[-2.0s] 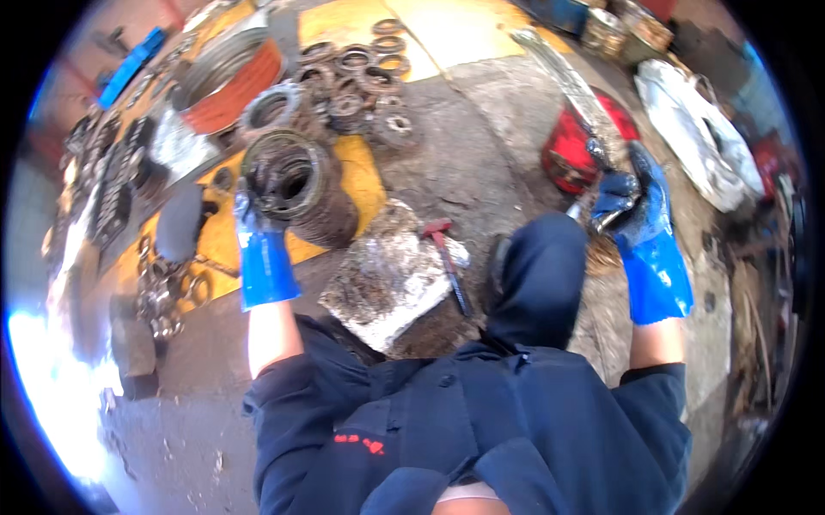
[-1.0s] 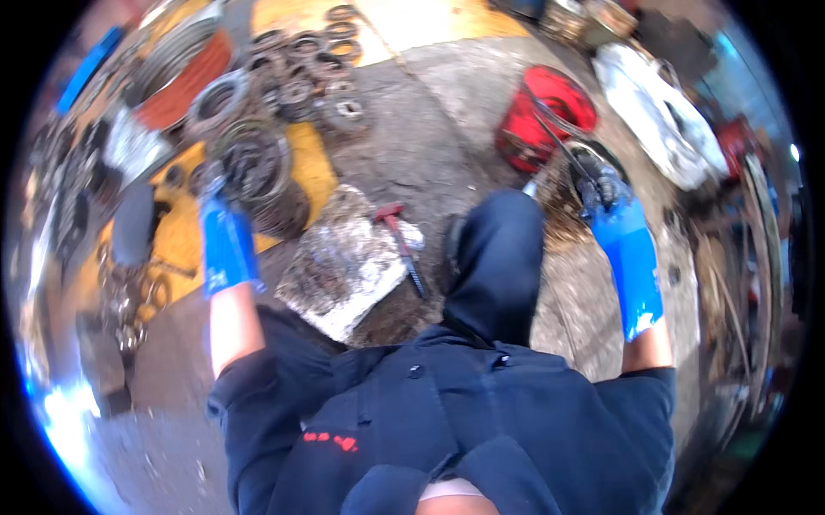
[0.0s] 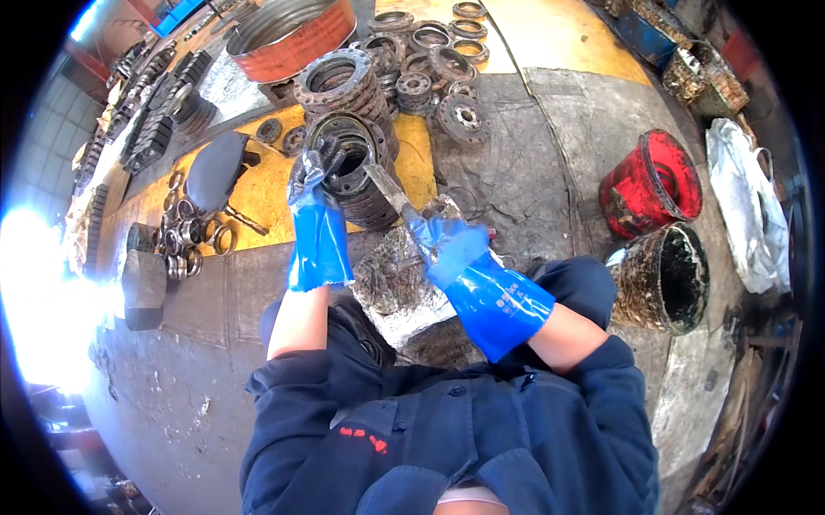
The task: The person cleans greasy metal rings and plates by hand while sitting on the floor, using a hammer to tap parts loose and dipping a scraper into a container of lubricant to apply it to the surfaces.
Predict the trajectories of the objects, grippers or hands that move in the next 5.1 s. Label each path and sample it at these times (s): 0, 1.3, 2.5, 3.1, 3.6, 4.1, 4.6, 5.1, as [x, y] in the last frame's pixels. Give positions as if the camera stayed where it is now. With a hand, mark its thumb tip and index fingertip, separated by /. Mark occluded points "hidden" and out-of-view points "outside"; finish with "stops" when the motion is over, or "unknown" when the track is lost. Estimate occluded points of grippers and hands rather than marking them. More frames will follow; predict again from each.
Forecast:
flat metal scraper with T-handle: [393, 196] [467, 155] [672, 337] [640, 206] [407, 166] [411, 144] [408, 157] [394, 187]
thin greasy metal ring: [343, 152] [382, 206] [395, 182] [386, 154] [379, 183] [425, 160] [399, 166] [350, 138]
left hand: [314, 159]/[321, 145] [346, 190]/[355, 175] [357, 163]/[384, 150] [319, 155]/[355, 132] [347, 177]/[367, 176] [401, 192]/[404, 175] [372, 184]/[370, 170] [323, 162]/[327, 149]
right hand: [430, 246]/[407, 206] [514, 218]/[490, 176] [675, 360]/[667, 345] [685, 255]/[669, 235] [479, 153]/[466, 168] [463, 143]/[447, 160] [441, 156]/[427, 159] [446, 177]/[433, 185]

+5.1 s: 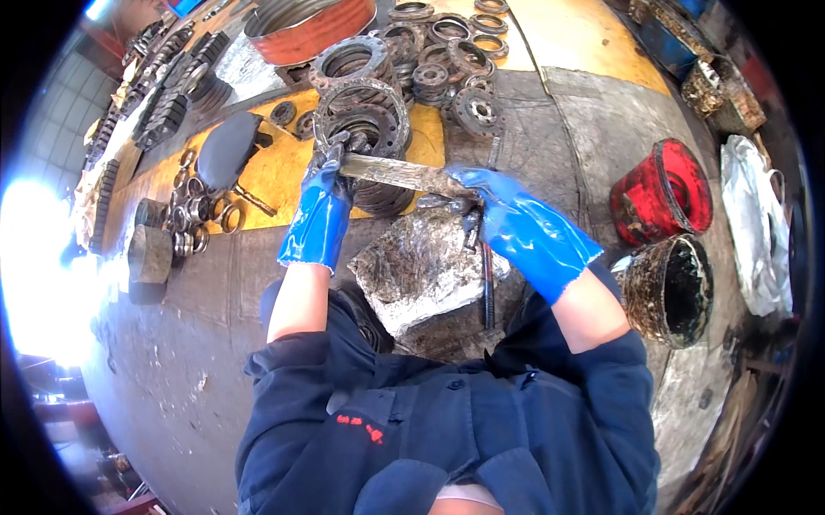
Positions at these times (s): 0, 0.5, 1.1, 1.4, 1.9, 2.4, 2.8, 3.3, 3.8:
flat metal scraper with T-handle: [402, 175] [416, 175] [415, 180] [421, 167] [431, 184] [437, 195] [427, 214] [402, 205] [402, 175]
thin greasy metal ring: [362, 125] [348, 132] [346, 142] [349, 152] [353, 180] [362, 209] [364, 237] [387, 234] [381, 172]
left hand: [335, 147]/[339, 134] [326, 150]/[333, 141] [331, 157]/[338, 150] [327, 162]/[337, 154] [323, 180]/[337, 171] [325, 190]/[338, 181] [337, 208]/[349, 208] [365, 218]/[368, 209] [361, 191]/[361, 176]
right hand: [455, 169]/[442, 176] [453, 175]/[450, 178] [446, 221]/[432, 186] [469, 211]/[447, 184] [487, 220]/[455, 199] [505, 222]/[467, 209] [506, 237]/[465, 227] [484, 235]/[446, 217] [440, 209]/[434, 184]

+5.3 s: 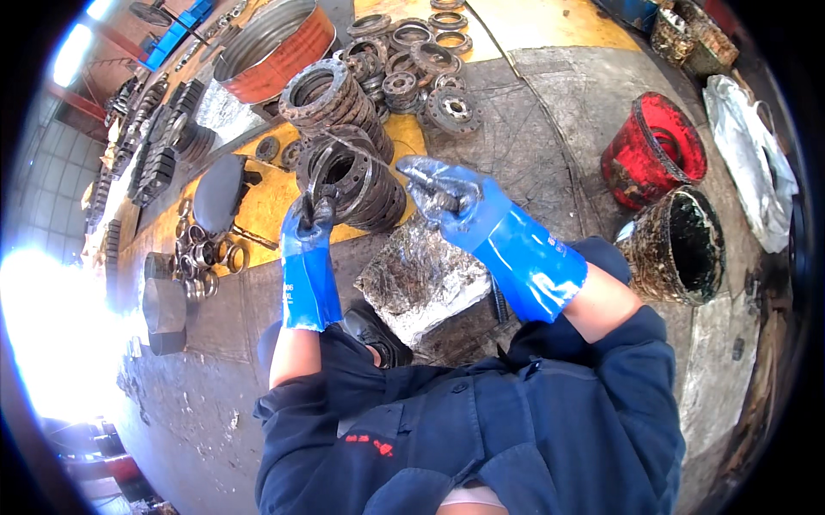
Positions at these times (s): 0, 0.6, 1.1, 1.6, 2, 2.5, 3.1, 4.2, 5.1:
flat metal scraper with T-handle: [374, 158] [415, 153] [408, 186] [707, 250] [693, 325] [605, 197] [423, 192] [687, 197] [533, 207]
thin greasy metal ring: [338, 178] [323, 165] [298, 145] [327, 157] [342, 159] [375, 157] [359, 189] [352, 168] [390, 182]
left hand: [325, 201]/[323, 194] [318, 201]/[318, 189] [312, 195]/[314, 181] [316, 192]/[318, 175] [322, 193]/[323, 174] [340, 188]/[340, 168] [341, 201]/[345, 183] [327, 194]/[327, 173] [367, 198]/[370, 180]
right hand: [419, 203]/[408, 169] [448, 159]/[439, 164] [468, 171]/[452, 191] [723, 269]/[716, 262] [695, 352]/[693, 355] [664, 258]/[654, 227] [468, 200]/[471, 203] [697, 233]/[695, 224] [595, 235]/[581, 224]

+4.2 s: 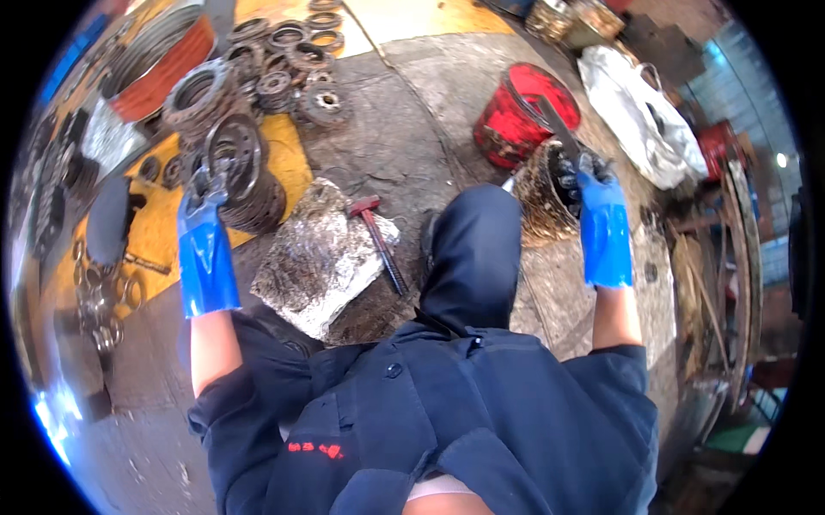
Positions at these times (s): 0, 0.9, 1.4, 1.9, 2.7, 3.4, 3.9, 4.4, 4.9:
flat metal scraper with T-handle: [562, 133] [413, 153] [381, 98] [570, 66] [372, 152] [372, 162] [372, 170] stops
thin greasy metal ring: [235, 158] [273, 163] [350, 101] [556, 69] hidden hidden hidden hidden hidden
left hand: [213, 188]/[211, 167] [252, 181]/[253, 164] [266, 191]/[263, 169] [263, 197]/[265, 180] [207, 207]/[208, 200] [197, 230]/[195, 220] [186, 235]/[184, 229] [197, 234]/[195, 228] [203, 236]/[200, 228]
right hand: [579, 163]/[576, 157] [476, 170]/[461, 166] [431, 115]/[415, 124] [588, 70]/[581, 70] [376, 168]/[378, 164] [352, 156]/[357, 148] [296, 94]/[297, 90] [305, 97]/[305, 94] [316, 125]/[318, 119]

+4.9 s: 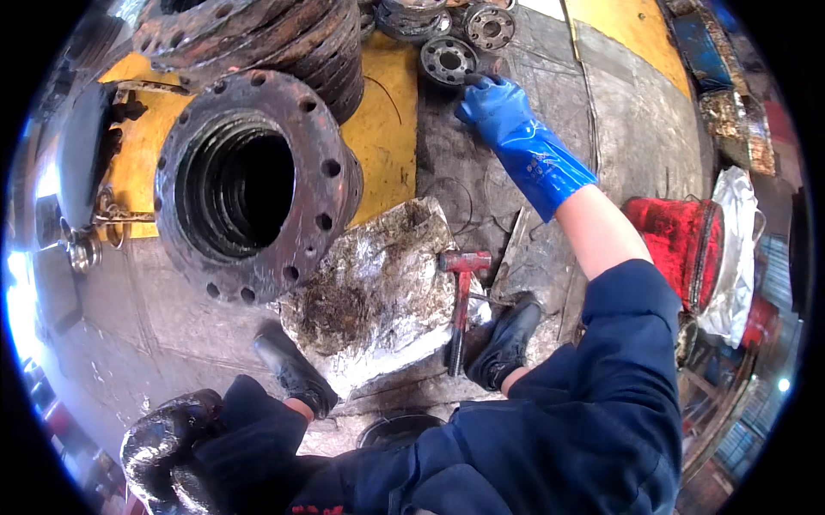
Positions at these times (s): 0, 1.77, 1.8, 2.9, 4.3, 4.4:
round metal plate with bolt holes: [486, 103] [500, 163] [499, 165] [459, 269] [374, 330] [363, 324]
red hammer with black grip: [460, 305] [460, 305] [460, 305] [460, 305] [460, 305] [457, 289]
left hand: [209, 372]/[199, 341] [224, 432]/[209, 403] [224, 434]/[210, 405] [259, 487]/[241, 460] [367, 310]/[355, 283] [356, 304]/[341, 277]
right hand: [462, 104]/[468, 94] [503, 150]/[540, 142] [507, 149]/[539, 142] [490, 246]/[470, 235] [426, 311]/[441, 298] [450, 309]/[461, 303]

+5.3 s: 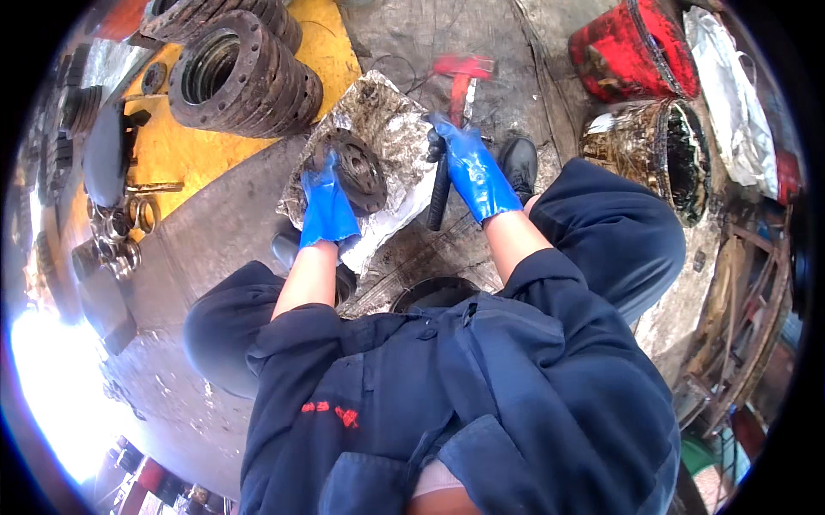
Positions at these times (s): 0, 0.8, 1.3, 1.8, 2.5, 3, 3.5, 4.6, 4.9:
round metal plate with bolt holes: [348, 171] [351, 168] [347, 170] [343, 169] [342, 160] [363, 152] [380, 151] [373, 157] [366, 152]
red hammer with black grip: [451, 129] [396, 179] [412, 151] [419, 163] [431, 141] stops
left hand: [332, 156]/[326, 146] [325, 154]/[326, 146] [318, 166]/[321, 151] [328, 155]/[332, 143] [342, 155]/[337, 144] [351, 185]/[331, 185] [345, 161]/[328, 146] [171, 167]/[137, 139] [174, 172]/[146, 146]
right hand: [430, 123]/[423, 123] [382, 191]/[391, 196] [391, 164]/[397, 176] [407, 171]/[416, 180] [347, 199]/[360, 171] [372, 176]/[381, 156] [386, 158]/[400, 161] [376, 174]/[381, 180] [368, 147]/[363, 158]

